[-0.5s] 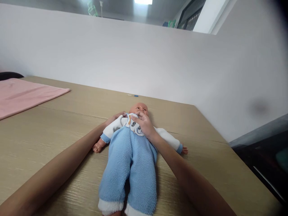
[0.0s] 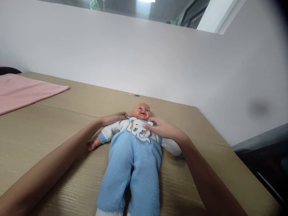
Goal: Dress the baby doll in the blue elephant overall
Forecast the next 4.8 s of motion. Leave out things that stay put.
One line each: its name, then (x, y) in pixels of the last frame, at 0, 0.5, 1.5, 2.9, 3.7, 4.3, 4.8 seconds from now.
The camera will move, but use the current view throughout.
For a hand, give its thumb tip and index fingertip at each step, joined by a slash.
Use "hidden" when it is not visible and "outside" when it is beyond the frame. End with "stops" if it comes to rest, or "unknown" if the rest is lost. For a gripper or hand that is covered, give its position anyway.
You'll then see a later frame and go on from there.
baby doll in white shirt: (140, 122) (139, 123) (139, 124) (136, 126) stops
blue elephant overall: (133, 162) (132, 163) (133, 163) (130, 164) (128, 167) (123, 168) (123, 167)
left hand: (128, 119)/(128, 121) (120, 131)/(118, 125) (120, 128)/(119, 113) (162, 147)/(167, 145) (167, 148)/(169, 146) (165, 149)/(159, 142) (154, 148)/(157, 145)
right hand: (141, 126)/(145, 127) (141, 128)/(141, 126) (163, 141)/(164, 134) (160, 143)/(158, 138) (166, 145)/(155, 138) (150, 155)/(153, 141) (156, 152)/(155, 146)

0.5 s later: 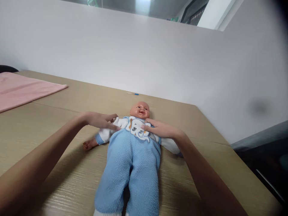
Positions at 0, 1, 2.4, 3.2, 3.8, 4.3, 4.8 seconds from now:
baby doll in white shirt: (139, 122) (138, 123) (136, 125) (136, 126) (134, 126) stops
blue elephant overall: (132, 162) (132, 162) (129, 163) (128, 166) (122, 167) stops
left hand: (119, 130)/(117, 124) (119, 126)/(118, 111) (161, 145)/(167, 143) (167, 146)/(169, 144) (164, 148)/(159, 140) (154, 147)/(157, 143) (160, 139)/(156, 136)
right hand: (140, 126)/(140, 125) (163, 140)/(164, 132) (160, 141)/(158, 137) (166, 143)/(155, 137) (150, 153)/(152, 140) (156, 151)/(155, 145) (155, 150)/(157, 147)

